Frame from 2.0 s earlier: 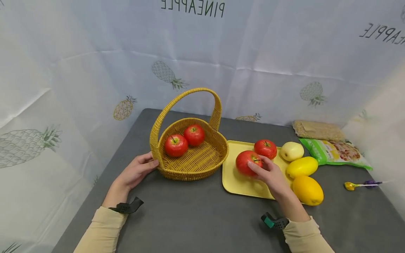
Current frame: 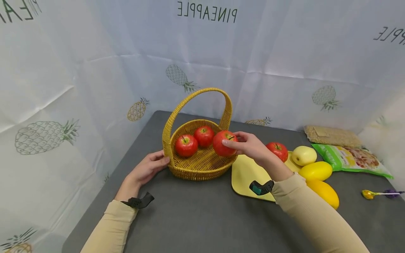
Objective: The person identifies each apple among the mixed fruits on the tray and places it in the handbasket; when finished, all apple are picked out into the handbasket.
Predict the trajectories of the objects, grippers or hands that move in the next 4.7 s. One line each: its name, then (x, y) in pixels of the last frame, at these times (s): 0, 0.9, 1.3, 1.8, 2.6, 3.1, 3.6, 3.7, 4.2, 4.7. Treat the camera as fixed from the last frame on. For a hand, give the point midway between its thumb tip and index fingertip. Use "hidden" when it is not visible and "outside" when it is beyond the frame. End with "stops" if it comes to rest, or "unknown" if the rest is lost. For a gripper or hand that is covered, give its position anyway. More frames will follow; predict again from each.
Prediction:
red apple: (225, 143) (212, 153) (208, 157) (205, 161) (196, 161) stops
right hand: (227, 141) (212, 148) (208, 152) (203, 158) (196, 158) (194, 158) (203, 156) (206, 156) (220, 151) (239, 151)

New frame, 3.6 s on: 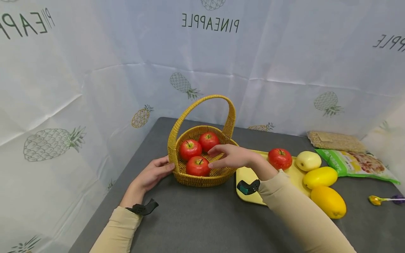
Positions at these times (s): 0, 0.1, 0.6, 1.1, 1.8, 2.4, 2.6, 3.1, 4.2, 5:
right hand: (208, 161) (211, 161) (225, 156) (244, 156) (262, 153) (280, 150) (280, 150) (284, 150) (279, 154) (275, 157)

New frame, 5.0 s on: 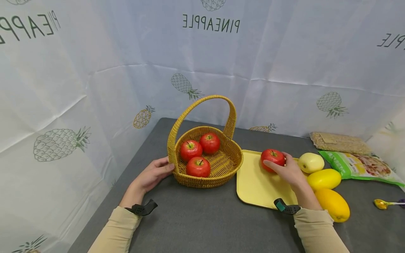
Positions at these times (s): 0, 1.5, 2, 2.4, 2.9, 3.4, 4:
red apple: (273, 160) (256, 154) (251, 150) (245, 151) (239, 152) (229, 151) (223, 154)
right hand: (276, 158) (258, 152) (252, 149) (246, 149) (241, 150) (230, 150) (223, 151)

